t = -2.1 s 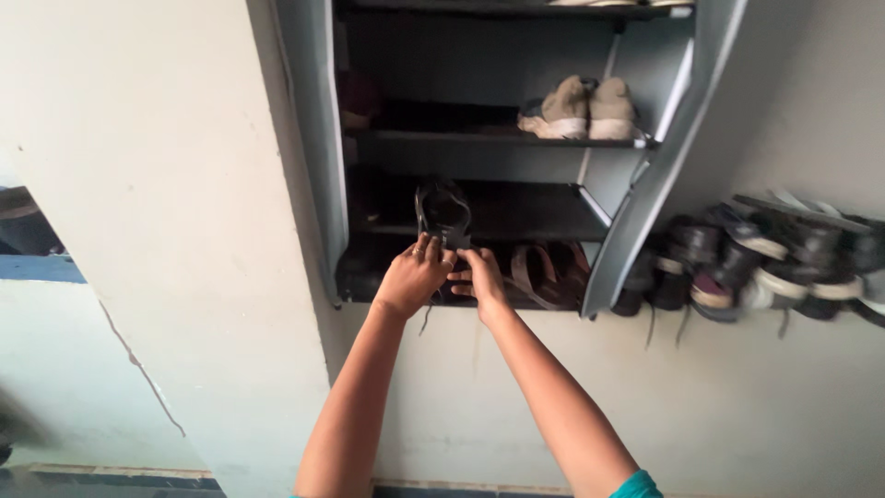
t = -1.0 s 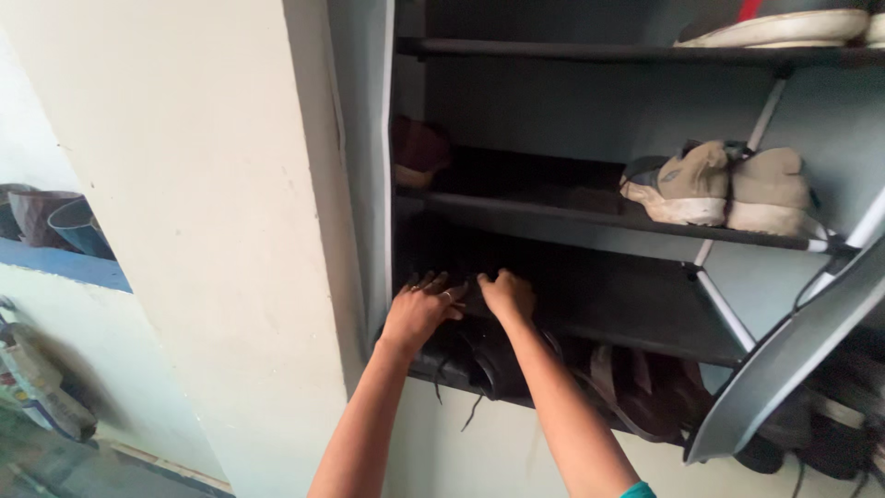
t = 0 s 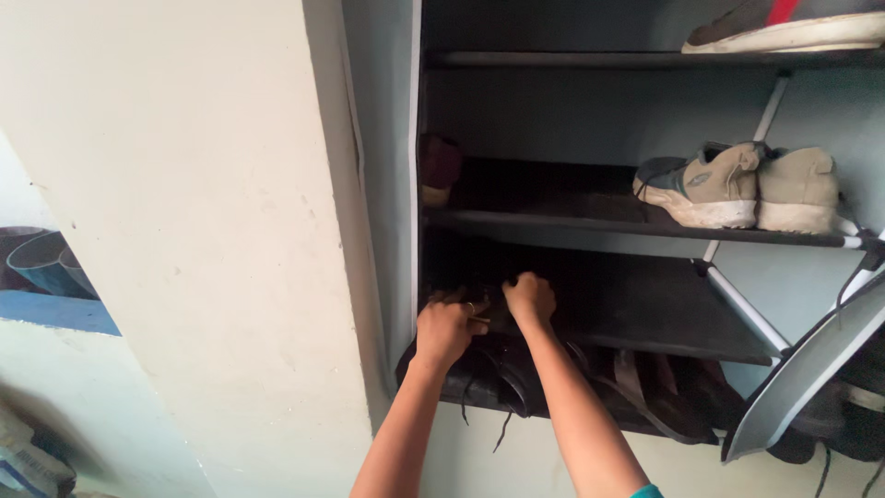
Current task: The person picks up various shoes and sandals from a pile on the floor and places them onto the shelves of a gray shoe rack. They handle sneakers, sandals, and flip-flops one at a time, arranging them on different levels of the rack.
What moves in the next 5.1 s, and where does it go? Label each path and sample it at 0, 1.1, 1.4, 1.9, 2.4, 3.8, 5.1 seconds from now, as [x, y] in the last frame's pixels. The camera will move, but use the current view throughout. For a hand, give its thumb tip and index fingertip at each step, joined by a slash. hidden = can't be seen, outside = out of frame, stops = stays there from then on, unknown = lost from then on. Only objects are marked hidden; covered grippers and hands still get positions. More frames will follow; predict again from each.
black flip-flops: hidden hidden hidden hidden hidden [857, 346] [803, 315]
left hand: [485, 328]/[484, 303] [485, 320]/[479, 306] [487, 319]/[476, 309] [511, 313]/[509, 300] [644, 311]/[639, 313] [842, 335]/[856, 292] [813, 326]/[786, 292]
right hand: [507, 282]/[518, 284] [514, 284]/[522, 282] [537, 307]/[543, 298] [647, 308]/[654, 295] [819, 296]/[821, 275] [884, 338]/outside [786, 312]/[776, 299]

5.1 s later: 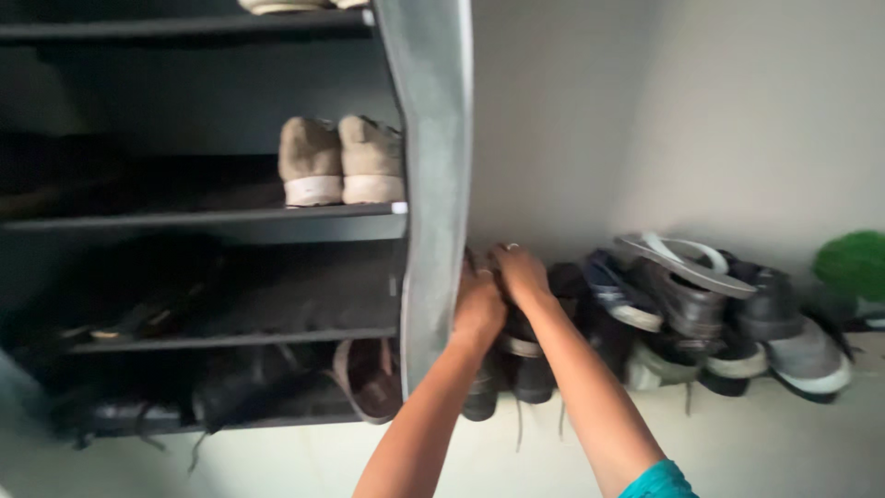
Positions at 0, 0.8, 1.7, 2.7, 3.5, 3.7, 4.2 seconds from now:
black flip-flops: [477, 270] [478, 283] [510, 246] [519, 267] [368, 355] [316, 360] [186, 416]
left hand: [489, 279]/[471, 249] [465, 253]/[465, 244] [512, 247]/[521, 222] [524, 347]/[538, 326] [321, 489]/[343, 470] outside outside
right hand: [501, 265]/[495, 255] [514, 280]/[515, 260] [536, 256]/[533, 246] [563, 272]/[565, 267] [467, 333]/[495, 308] [432, 359]/[452, 326] [312, 398]/[326, 369]

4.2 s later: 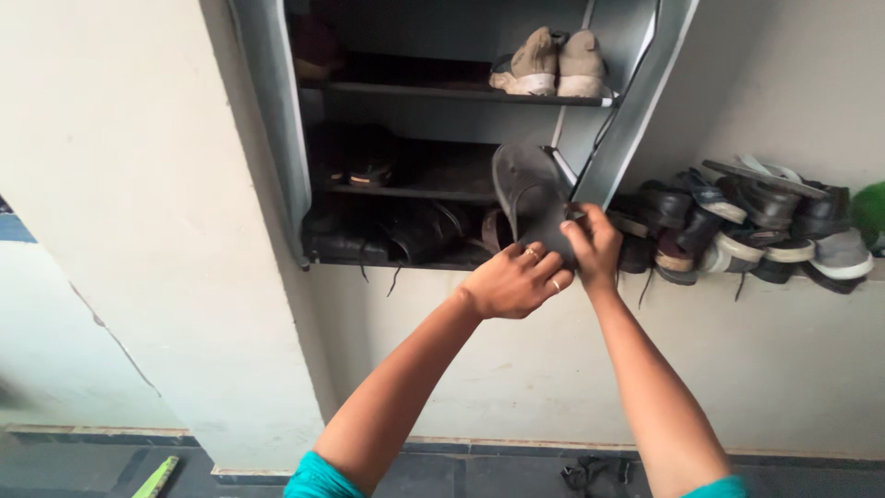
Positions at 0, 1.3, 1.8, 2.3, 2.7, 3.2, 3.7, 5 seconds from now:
black flip-flops: [536, 205] [380, 226] [380, 228] [375, 226] [376, 225] [369, 232] stops
left hand: [550, 285]/[557, 275] [377, 259]/[380, 249] [379, 247]/[381, 237] [373, 245]/[372, 236] [381, 241]/[379, 230] [440, 233]/[439, 221] [557, 218]/[556, 208] [761, 227]/[760, 217]
right hand: [568, 222]/[570, 209] [393, 252]/[398, 230] [388, 257]/[384, 241] [383, 258]/[388, 237] [401, 255]/[401, 235] [456, 238]/[452, 225] [574, 207]/[566, 197] [809, 231]/[805, 225]

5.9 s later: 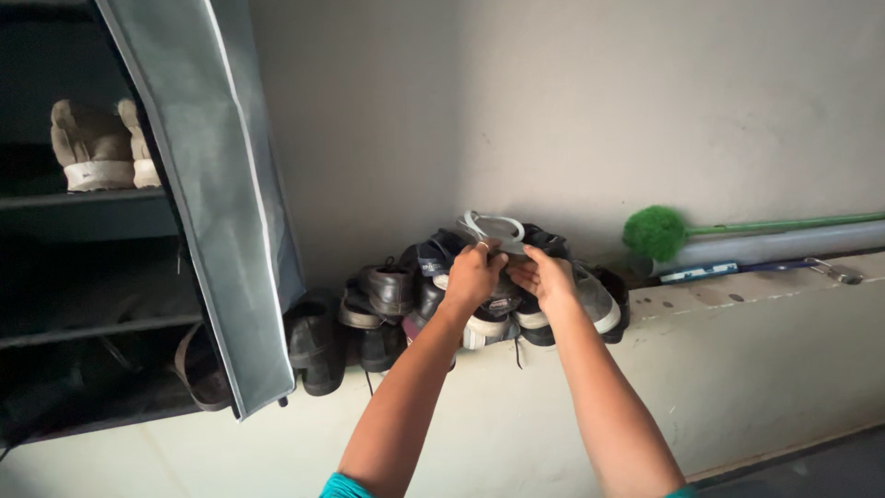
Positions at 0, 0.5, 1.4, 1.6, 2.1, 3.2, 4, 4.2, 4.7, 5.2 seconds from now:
gray flip-flops with white straps: [494, 234] [495, 226] [430, 219] [385, 221] [142, 250] outside outside outside outside outside
left hand: [502, 257]/[495, 243] [494, 254]/[487, 243] [394, 319]/[398, 256] [337, 343]/[338, 279] [52, 459]/[14, 364] outside outside outside outside outside
right hand: [528, 247]/[521, 253] [521, 250]/[517, 252] [444, 289]/[441, 274] [398, 311]/[404, 292] [162, 400]/[203, 358] outside outside outside outside outside

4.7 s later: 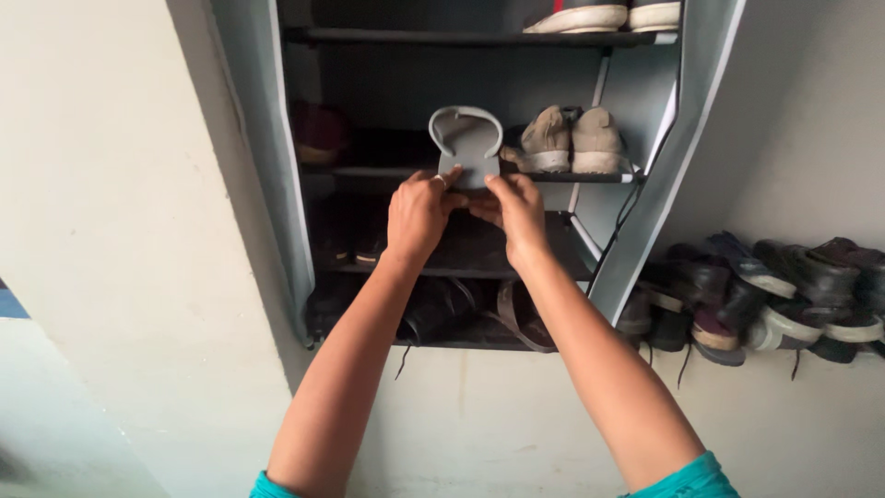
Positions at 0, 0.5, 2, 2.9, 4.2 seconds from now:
gray flip-flops with white straps: [466, 149] [414, 136] [432, 152] [432, 154] [425, 142]
left hand: [466, 195]/[459, 165] [406, 174]/[398, 144] [433, 182]/[416, 157] [428, 177]/[410, 156] [418, 169]/[406, 144]
right hand: [491, 175]/[490, 181] [438, 153]/[437, 166] [440, 159]/[443, 152] [427, 162]/[445, 158] [451, 180]/[455, 152]

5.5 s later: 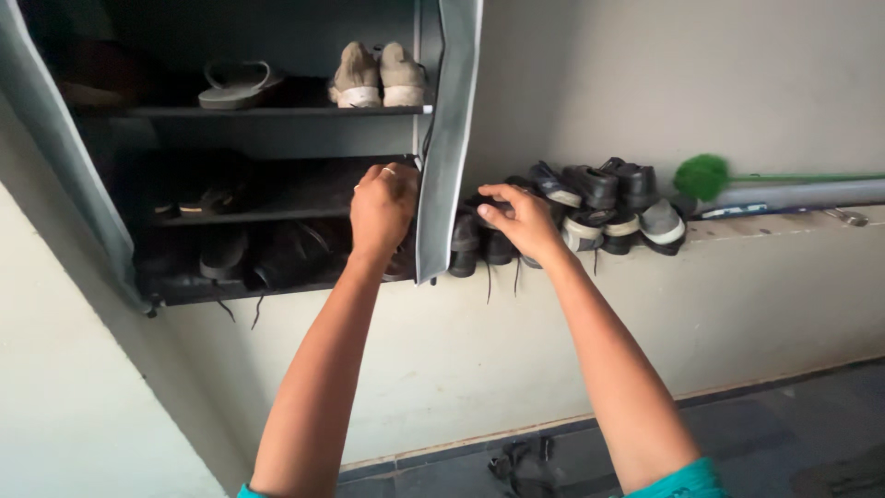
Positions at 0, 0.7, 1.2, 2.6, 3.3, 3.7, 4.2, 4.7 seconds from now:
dark brown lace-up shoe: [592, 187] [592, 187] [592, 187] [591, 170] [604, 139] [577, 126] [530, 104] [383, 48]
left hand: [408, 180]/[412, 174] [559, 176]/[562, 165] [597, 187]/[593, 171] [604, 187]/[599, 168] [616, 165]/[610, 142] [591, 156]/[584, 131] [535, 132]/[530, 98] [377, 65]/[347, 15]
right hand: [483, 208]/[483, 189] [619, 185]/[625, 167] [637, 190]/[642, 175] [613, 203]/[611, 185] [608, 183]/[621, 153] [580, 178]/[599, 140] [528, 162]/[560, 110] [380, 116]/[425, 51]

